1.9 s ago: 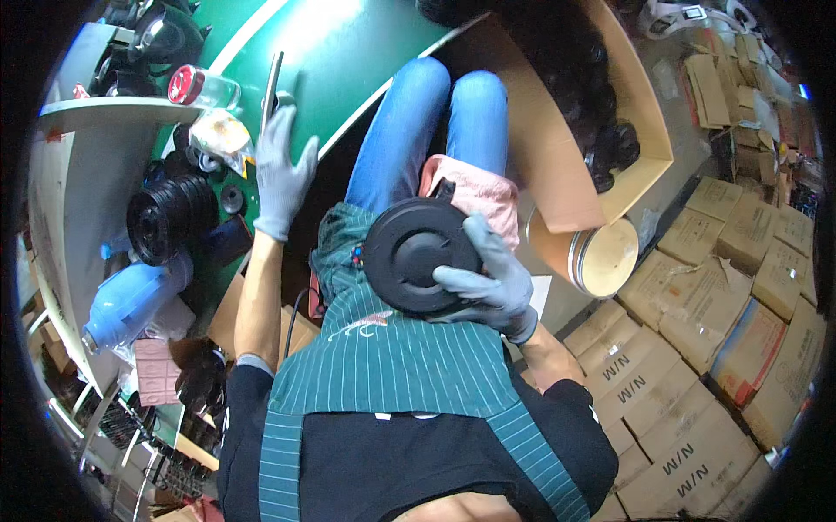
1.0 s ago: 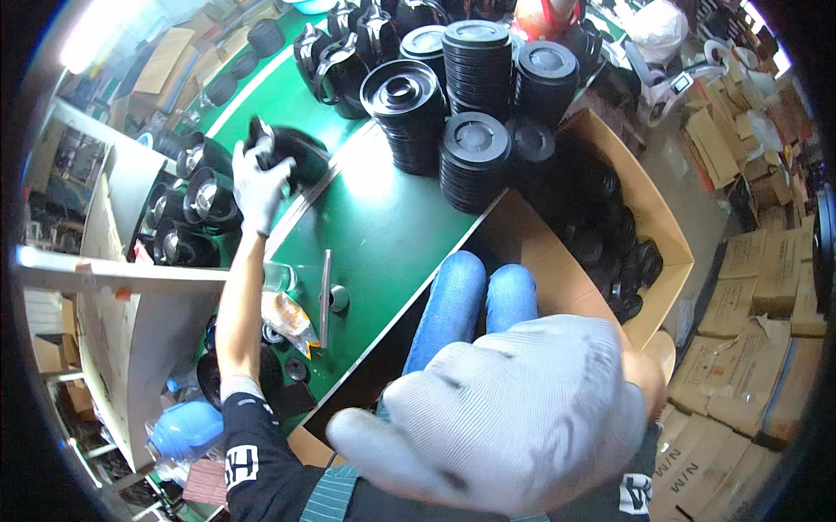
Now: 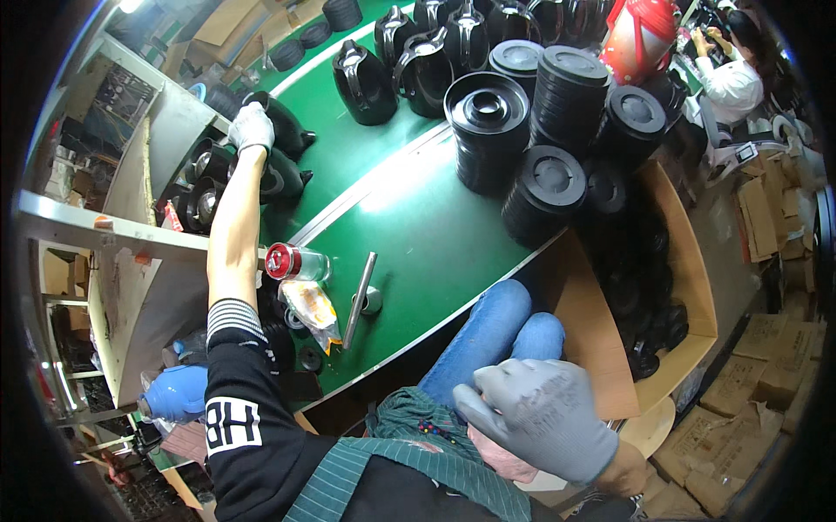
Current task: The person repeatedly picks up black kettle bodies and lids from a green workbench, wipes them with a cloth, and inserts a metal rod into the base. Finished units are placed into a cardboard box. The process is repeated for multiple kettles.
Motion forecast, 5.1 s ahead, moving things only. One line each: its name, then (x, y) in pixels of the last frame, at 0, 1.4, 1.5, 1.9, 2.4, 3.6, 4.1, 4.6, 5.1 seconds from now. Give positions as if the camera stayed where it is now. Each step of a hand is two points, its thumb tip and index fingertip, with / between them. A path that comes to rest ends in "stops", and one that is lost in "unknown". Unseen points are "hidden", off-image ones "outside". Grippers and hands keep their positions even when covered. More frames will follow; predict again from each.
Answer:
black kettle body: (277, 127) (444, 367) (431, 358) (427, 323) (441, 359) (455, 392) (461, 402) (453, 420) (448, 422)
round black base lid: (553, 177) (553, 177) (553, 177) (557, 174) (497, 382) (522, 446) (536, 433) (528, 451) (523, 451)
left hand: (258, 112)/(258, 110) (405, 354)/(408, 330) (397, 338)/(404, 323) (396, 346)/(405, 335) (426, 371)/(443, 346) (411, 346)/(424, 338) (426, 361)/(434, 340) (431, 385)/(443, 360) (423, 384)/(432, 361)
right hand: (464, 398)/(490, 397) (489, 411)/(508, 385) (488, 396)/(492, 383) (529, 189)/(567, 147) (477, 420)/(508, 346) (492, 472)/(547, 396) (542, 450)/(575, 364) (536, 457)/(555, 378) (532, 446)/(550, 379)

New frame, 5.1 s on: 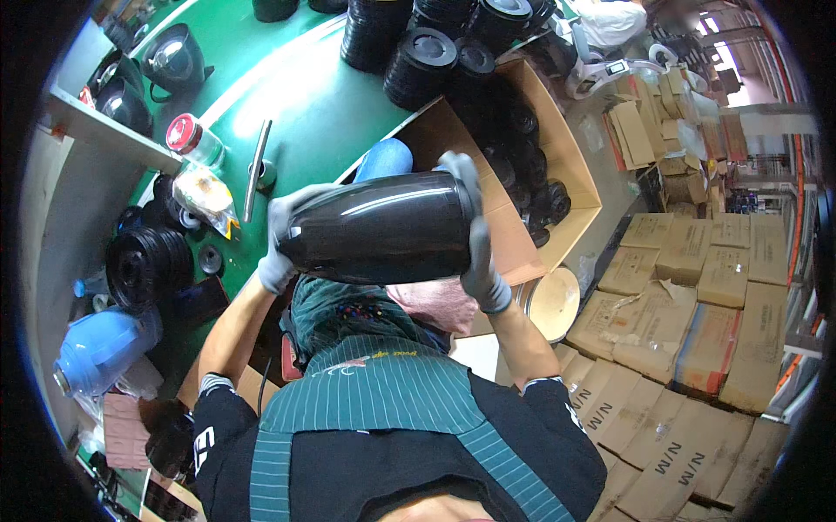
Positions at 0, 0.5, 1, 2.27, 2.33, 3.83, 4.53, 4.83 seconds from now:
black kettle body: (376, 228) (398, 244) (412, 261) (404, 277) (404, 277) (390, 272) (298, 88) (298, 12)
round black base lid: (465, 222) (480, 248) (416, 232) (404, 257) (404, 257) (396, 237) hidden hidden
metal T-handle rod tool: (259, 171) (259, 171) (259, 171) (405, 233) (407, 234) (266, 163) stops
left hand: (336, 219)/(340, 192) (349, 230)/(355, 199) (325, 213)/(328, 174) (408, 193)/(399, 148) (407, 180)/(403, 144) (270, 184)/(248, 164) (282, 113)/(261, 81) (294, 23)/outside
right hand: (470, 219)/(461, 161) (496, 233)/(471, 179) (404, 249)/(399, 204) (461, 212)/(437, 203) (467, 228)/(444, 225) (395, 280)/(412, 226) (386, 145)/(354, 151) (398, 183)/(368, 188)

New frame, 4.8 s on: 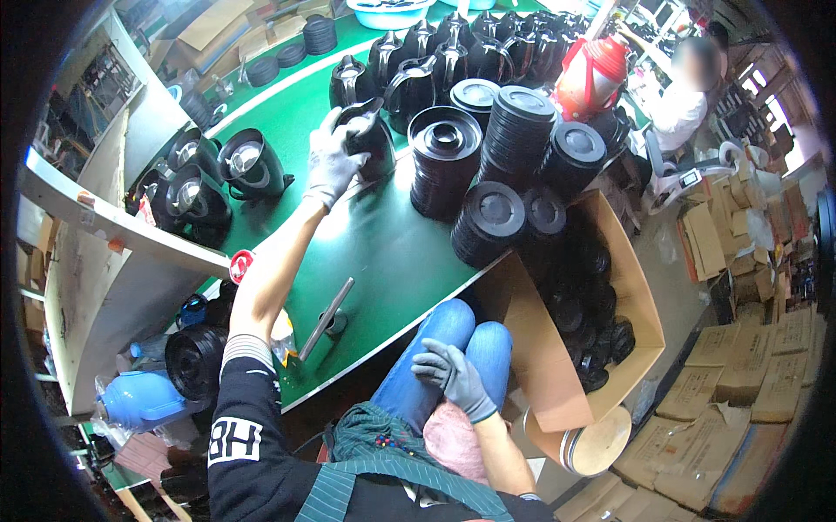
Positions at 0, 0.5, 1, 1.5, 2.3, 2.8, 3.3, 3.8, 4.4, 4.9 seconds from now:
black kettle body: (367, 144) (370, 123) stops
black kettle body: (252, 164) (252, 164) (268, 165) (394, 371) (385, 354) (367, 339) (384, 374) (391, 383) (423, 406) (409, 407)
round black base lid: (495, 209) (495, 209) (495, 209) (495, 209) (495, 209) (495, 206) (448, 393) (472, 414) (505, 415) (479, 429)
left hand: (362, 159)/(356, 129) (371, 118)/(355, 89) (280, 180)/(277, 161) (349, 378)/(371, 366) (349, 340)/(350, 324) (335, 370)/(339, 352) (362, 377)/(377, 360) (343, 374)/(352, 347) (373, 367)/(373, 347) (386, 389)/(395, 369)
right hand: (454, 346)/(425, 343) (456, 344)/(426, 344) (449, 342)/(423, 338) (421, 393)/(420, 372) (445, 372)/(454, 347) (463, 227)/(500, 185) (437, 444)/(439, 382) (461, 458)/(478, 391) (507, 437)/(512, 370) (465, 470)/(485, 398)

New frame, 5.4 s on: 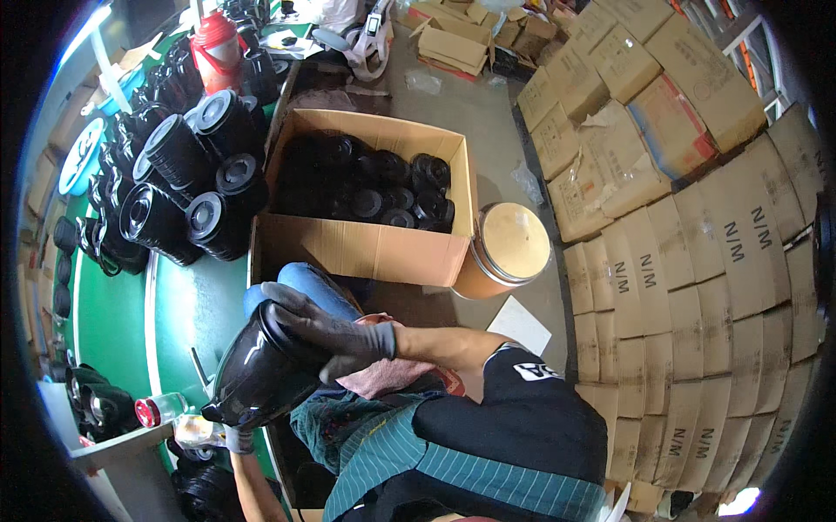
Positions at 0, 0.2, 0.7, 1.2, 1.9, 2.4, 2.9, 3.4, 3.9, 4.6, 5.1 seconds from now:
black kettle body: (265, 369) (276, 368) (267, 370) (280, 349) (313, 378) (314, 376) (314, 376) (314, 376) (314, 376) (311, 374) (259, 351)
round black base lid: (295, 333) hidden hidden hidden (304, 354) (321, 365) (321, 365) (321, 365) (321, 365) (290, 347) hidden
metal T-handle rod tool: (201, 372) (201, 372) (201, 372) (201, 372) (239, 349) (283, 336) (277, 363) (290, 349) (271, 355) (217, 379) (200, 392)
left hand: (226, 389)/(216, 372) (230, 387)/(215, 366) (234, 388)/(222, 366) (268, 375)/(248, 358) (246, 350)/(231, 333) (343, 362)/(287, 318) (258, 308)/(259, 278) (345, 263)/(353, 249) (256, 323)/(275, 328) (196, 369)/(202, 383) (288, 409)/(251, 411)
right hand: (314, 367)/(275, 297) (287, 300)/(271, 313) (300, 304)/(289, 294) (305, 274)/(280, 266) (322, 279)/(290, 282) (273, 288)/(258, 305) (355, 389)/(367, 390) (328, 442)/(321, 436) (362, 309)/(330, 297) (305, 372)/(292, 328) (282, 299)/(265, 296)

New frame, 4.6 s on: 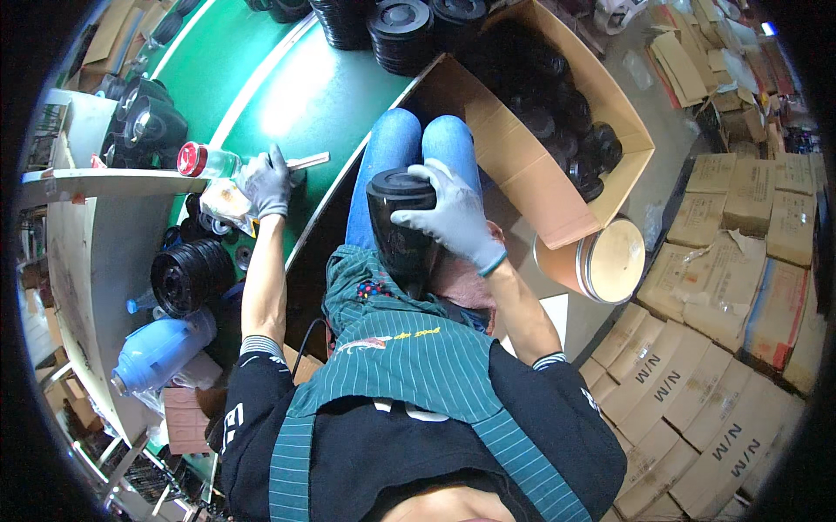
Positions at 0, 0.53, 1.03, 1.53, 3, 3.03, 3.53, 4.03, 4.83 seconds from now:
black kettle body: (402, 228) (369, 171) (236, 58) (244, 11) stops
black kettle body: (157, 129) (157, 129) (157, 129) (157, 129) (370, 184) (368, 183) (326, 201) (340, 197) (348, 205)
round black base lid: (400, 17) (400, 17) (400, 17) (400, 17) (400, 17) (400, 17) (400, 17) (367, 65) (420, 189)
left hand: (275, 145)/(270, 161) (348, 243)/(314, 222) (237, 53)/(216, 31) (211, 23)/(190, 25) (331, 211)/(313, 165) (327, 200)/(313, 162) (311, 214)/(318, 202) (319, 225)/(332, 214) (318, 219)/(336, 186)
right hand: (397, 222)/(415, 173) (438, 142)/(417, 125) (402, 134)/(364, 144) (411, 135)/(369, 145) (425, 188)/(448, 168) (422, 189)/(444, 170) (384, 58)/(409, 15) (368, 107)/(371, 34) (412, 260)/(411, 150)

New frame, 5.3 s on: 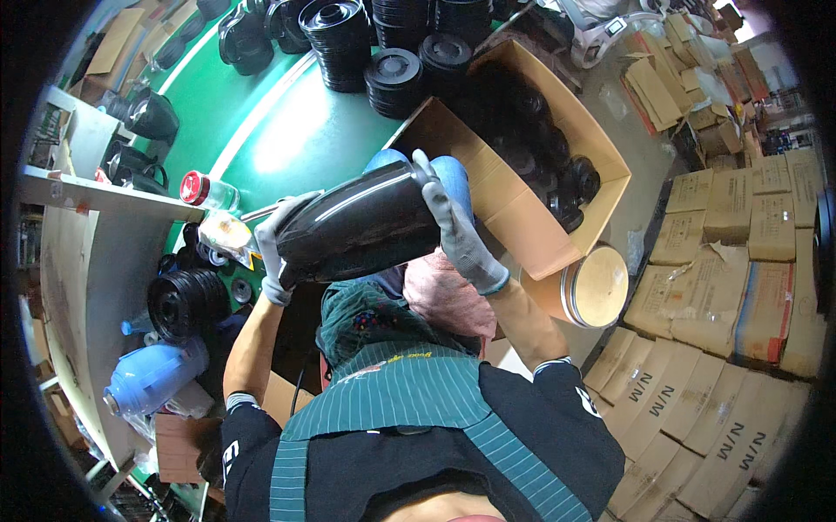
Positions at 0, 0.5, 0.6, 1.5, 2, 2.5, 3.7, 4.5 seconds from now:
black kettle body: (355, 226) (356, 244) (356, 250) (380, 241) (369, 234) (374, 238) (395, 260) (364, 252)
round black base lid: (427, 202) (447, 244) (445, 251) (453, 232) (453, 216) (454, 209) (466, 248) (450, 250)
left hand: (319, 226)/(314, 198) (309, 261)/(319, 225) (325, 271)/(338, 227) (337, 241)/(350, 207) (322, 234)/(319, 200) (317, 240)/(310, 205) (351, 256)/(366, 221) (320, 242)/(323, 215)
right hand: (435, 197)/(421, 158) (444, 282)/(439, 203) (440, 298)/(437, 209) (454, 200)/(420, 196) (461, 227)/(443, 162) (456, 184)/(417, 158) (462, 196)/(419, 207) (459, 281)/(453, 179)

